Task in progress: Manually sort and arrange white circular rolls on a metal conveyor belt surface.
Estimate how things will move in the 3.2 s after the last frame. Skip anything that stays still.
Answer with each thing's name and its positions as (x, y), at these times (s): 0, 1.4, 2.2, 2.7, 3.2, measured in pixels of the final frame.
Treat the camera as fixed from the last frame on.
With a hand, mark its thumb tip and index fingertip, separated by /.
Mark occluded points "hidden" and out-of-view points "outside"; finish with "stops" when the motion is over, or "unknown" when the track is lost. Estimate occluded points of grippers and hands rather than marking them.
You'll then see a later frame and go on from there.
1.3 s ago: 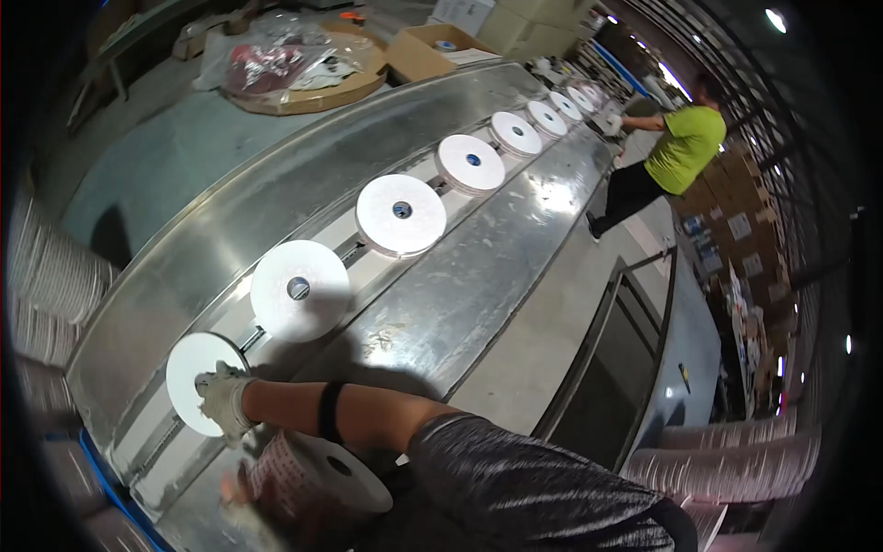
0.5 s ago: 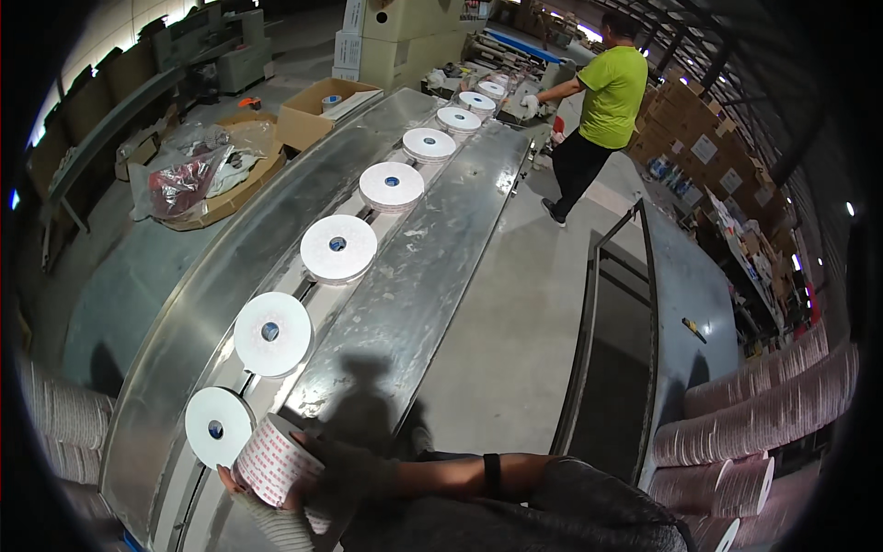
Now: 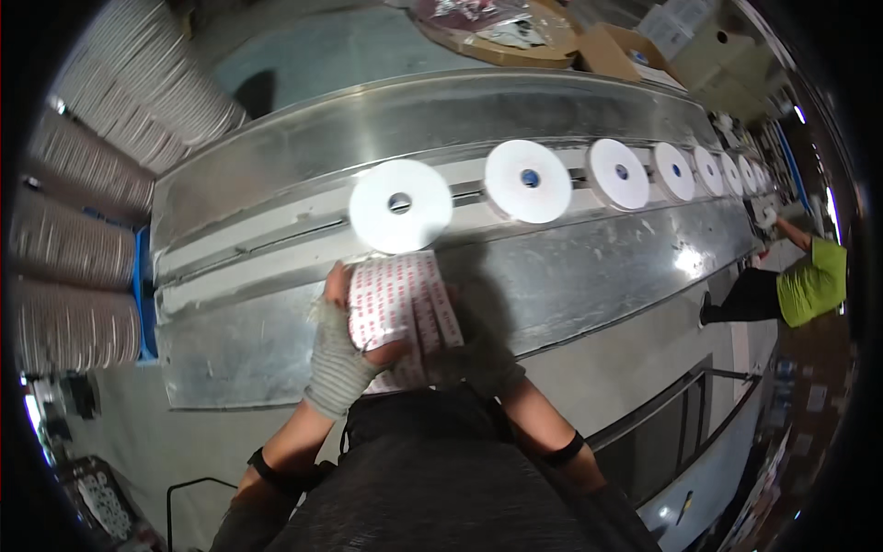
short stack of white tape rolls: (397, 315) (360, 290) (293, 283) (297, 280) (256, 295)
white tape roll: hidden hidden (439, 248) (346, 171) (346, 171)
left hand: (405, 347)/(339, 267) (338, 303)/(338, 275) (267, 287)/(277, 278) (267, 299)/(288, 286) (236, 292)/(249, 286)
right hand: (430, 358)/(424, 294) (410, 277)/(416, 260) (472, 280)/(460, 263) (322, 290)/(323, 252) (316, 276)/(319, 237)

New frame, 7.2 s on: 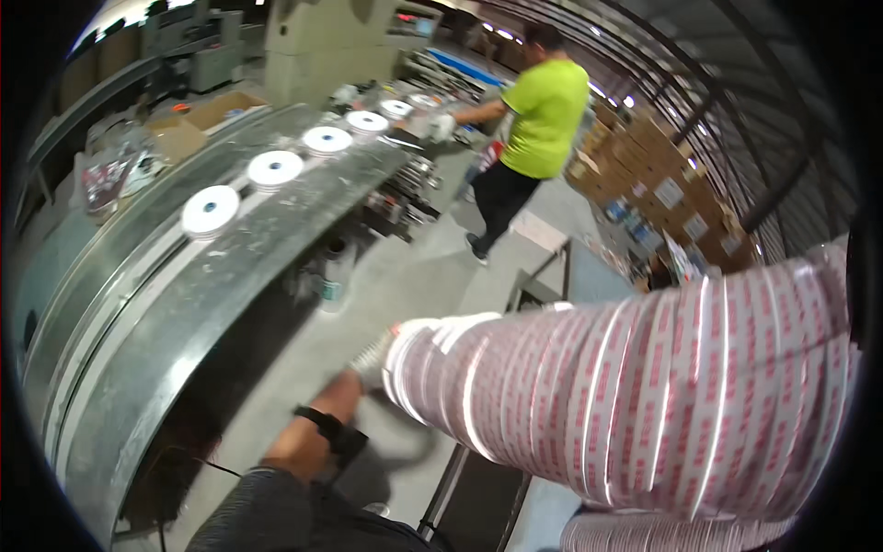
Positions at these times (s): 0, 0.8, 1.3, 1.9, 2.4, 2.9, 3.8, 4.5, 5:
long stack of red-printed tape rolls: (614, 393) (195, 358) (175, 319) (176, 297) (169, 301) (170, 302) (153, 328) (135, 361) (126, 380)
white tape roll: hidden hidden (247, 191) (262, 177) (254, 129) (252, 119) stops
white tape roll: hidden hidden hidden hidden hidden (231, 156) (219, 138) stops
white tape roll: hidden hidden hidden hidden hidden hidden (226, 182) (178, 162) (178, 162)
white tape roll: hidden hidden hidden hidden hidden hidden hidden (170, 192) (141, 194)

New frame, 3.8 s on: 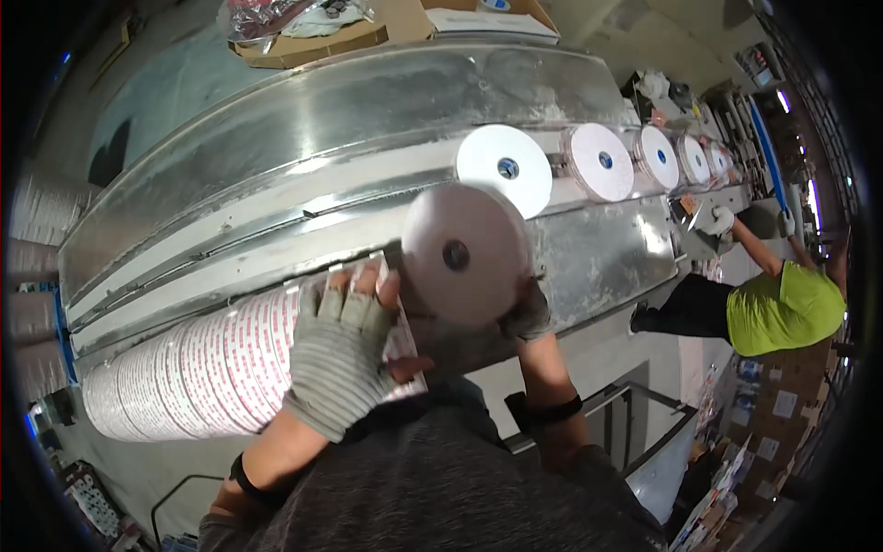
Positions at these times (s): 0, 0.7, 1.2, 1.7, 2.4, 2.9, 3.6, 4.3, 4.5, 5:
long stack of red-printed tape rolls: (248, 362) (214, 368) (197, 371) (187, 382) (158, 394) (168, 388) stops
white tape roll: (465, 254) (352, 223) (352, 223) (352, 223) (352, 223) (352, 223) hidden hidden hidden hidden
white tape roll: hidden (304, 340) (231, 268) (231, 268) (231, 268) (231, 268) (231, 268) hidden hidden hidden
white tape roll: hidden hidden hidden (222, 238) (314, 213) (314, 213) (314, 213) (314, 213) (314, 213) hidden
white tape roll: hidden hidden hidden hidden hidden (150, 302) (160, 270) stops
white tape roll: hidden hidden hidden hidden hidden hidden (167, 256) (151, 276) stops
white tape roll: hidden hidden hidden hidden hidden hidden hidden (155, 278) (181, 256) (181, 256)
short stack of white tape rolls: hidden hidden hidden hidden (292, 325) (141, 247) (128, 269) (107, 327) (101, 309) (248, 374)
left hand: (421, 365)/(388, 273) (347, 382)/(315, 296) (285, 395)/(253, 321) (279, 412)/(239, 332) (228, 432)/(198, 359) (141, 275)/(136, 212) (115, 257)/(131, 245) (82, 321)/(98, 310) (77, 313)/(100, 291) (177, 420)/(155, 350)
right hand: (500, 302)/(478, 247) (365, 377)/(375, 299) (331, 312)/(324, 269) (264, 272)/(271, 216) (315, 333)/(330, 302) (214, 292)/(213, 241) (184, 295)/(190, 229) (185, 325)/(164, 277) (140, 364)/(109, 278) (237, 409)/(267, 369)

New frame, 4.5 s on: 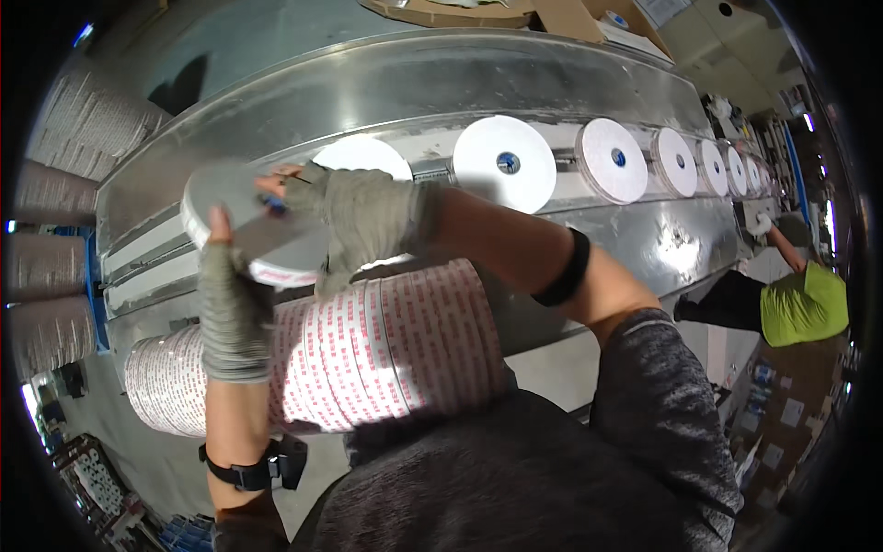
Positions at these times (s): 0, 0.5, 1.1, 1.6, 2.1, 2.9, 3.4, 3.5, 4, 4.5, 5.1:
long stack of red-printed tape rolls: (324, 356) (324, 356) (263, 372) (264, 369) (264, 369) (264, 369) (264, 369) (264, 369) (264, 369) (238, 367) (235, 400)
short stack of white tape rolls: (255, 221) (558, 298) hidden hidden hidden hidden hidden hidden hidden hidden hidden
short stack of white tape rolls: hidden hidden (466, 290) (285, 175) (274, 191) (198, 245) (177, 275) (194, 258) (455, 275) (387, 338) hidden
white tape roll: hidden hidden hidden (384, 200) (385, 160) (385, 160) (385, 160) (385, 160) (385, 160) (385, 160) hidden
white tape roll: hidden hidden hidden hidden hidden (350, 186) (435, 185) (448, 171) (462, 185) stops
white tape roll: hidden hidden hidden hidden hidden (227, 201) (261, 214) stops
left hand: (214, 213)/(250, 195) (417, 385)/(419, 275) (387, 417)/(362, 305) (302, 207)/(267, 138) (280, 197)/(263, 170) (159, 233)/(183, 216) (140, 289)/(164, 263) (155, 273)/(182, 247) (321, 397)/(316, 274) (321, 398)/(300, 299) (341, 344)/(313, 194)
right hand: (326, 311)/(268, 179) (544, 340)/(568, 293) (505, 299)/(498, 244) (381, 202)/(391, 165) (287, 231)/(317, 155) (249, 255)/(244, 171) (415, 219)/(428, 183) (431, 216)/(444, 176) (437, 330)/(462, 265) (360, 401)/(392, 304) (359, 290)/(384, 235)

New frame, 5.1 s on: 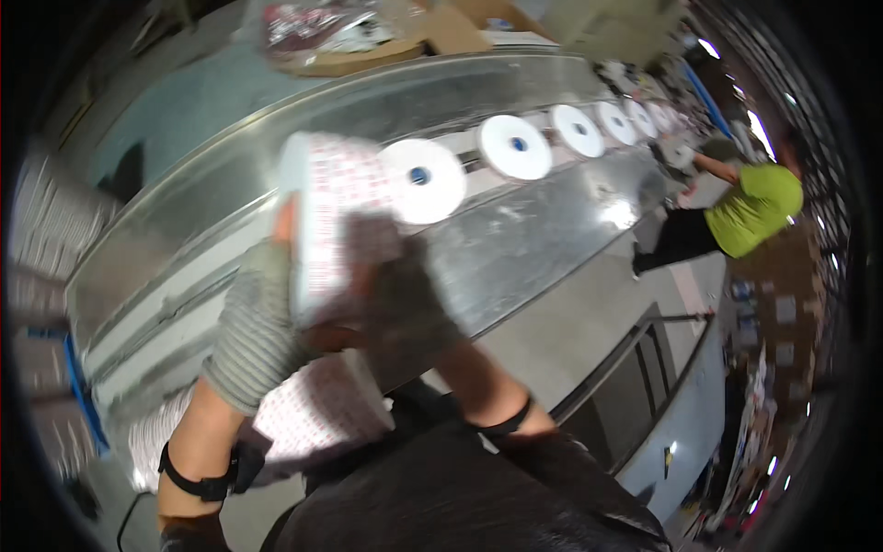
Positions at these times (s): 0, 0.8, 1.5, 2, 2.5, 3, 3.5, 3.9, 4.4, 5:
long stack of red-printed tape rolls: (269, 421) (269, 421) (276, 402) (226, 435) (212, 424) (212, 424) (213, 417) (206, 416) (217, 422) (207, 400)
short stack of white tape rolls: (338, 228) (265, 241) (278, 245) (278, 245) (278, 245) (278, 245) hidden hidden hidden hidden
short stack of white tape rolls: hidden hidden hidden (332, 332) (281, 265) (188, 300) (331, 325) (314, 365) hidden hidden
white tape roll: hidden hidden hidden hidden hidden (331, 214) (287, 235) stops
white tape roll: hidden hidden hidden hidden hidden hidden hidden hidden (308, 291) (298, 202)
left hand: (357, 339)/(308, 208) (238, 337)/(248, 281) (279, 420)/(247, 349) (292, 447)/(253, 371) (317, 347)/(255, 239) (203, 354)/(167, 303) (308, 437)/(272, 362) (311, 428)/(265, 353) (288, 419)/(253, 346) (282, 401)/(230, 330)
right hand: (358, 291)/(367, 242) (340, 287)/(346, 246) (330, 429)/(337, 334) (346, 369)/(340, 298) (311, 278)/(302, 247) (314, 265)/(321, 211) (340, 366)/(321, 324) (302, 427)/(307, 355) (336, 316)/(336, 271) (297, 407)/(288, 336)

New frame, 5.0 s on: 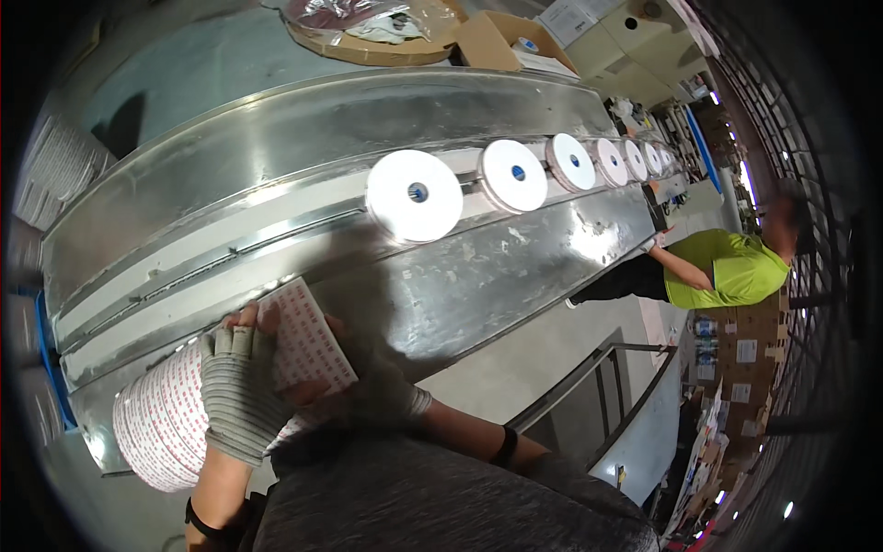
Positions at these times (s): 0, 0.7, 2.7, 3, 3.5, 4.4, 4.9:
long stack of red-printed tape rolls: (228, 386) (211, 395) (194, 396) (187, 417) (153, 421) (135, 420) (135, 420)
white tape roll: hidden hidden (219, 348) (176, 272) (161, 285) stops
short stack of white tape rolls: hidden hidden hidden hidden (224, 381) (105, 299) (107, 310)
white tape roll: hidden hidden hidden hidden hidden (174, 268) (228, 252)
left hand: (311, 390)/(262, 309) (297, 399)/(244, 324) (248, 386)/(206, 334) (257, 411)/(203, 354) (212, 432)/(165, 368) (103, 311)/(93, 282) (90, 321)/(92, 304)
right hand: (325, 397)/(323, 322) (318, 398)/(310, 327) (260, 403)/(254, 340) (220, 307)/(216, 259) (255, 410)/(243, 364) (168, 312)/(164, 272) (201, 277)/(222, 248)

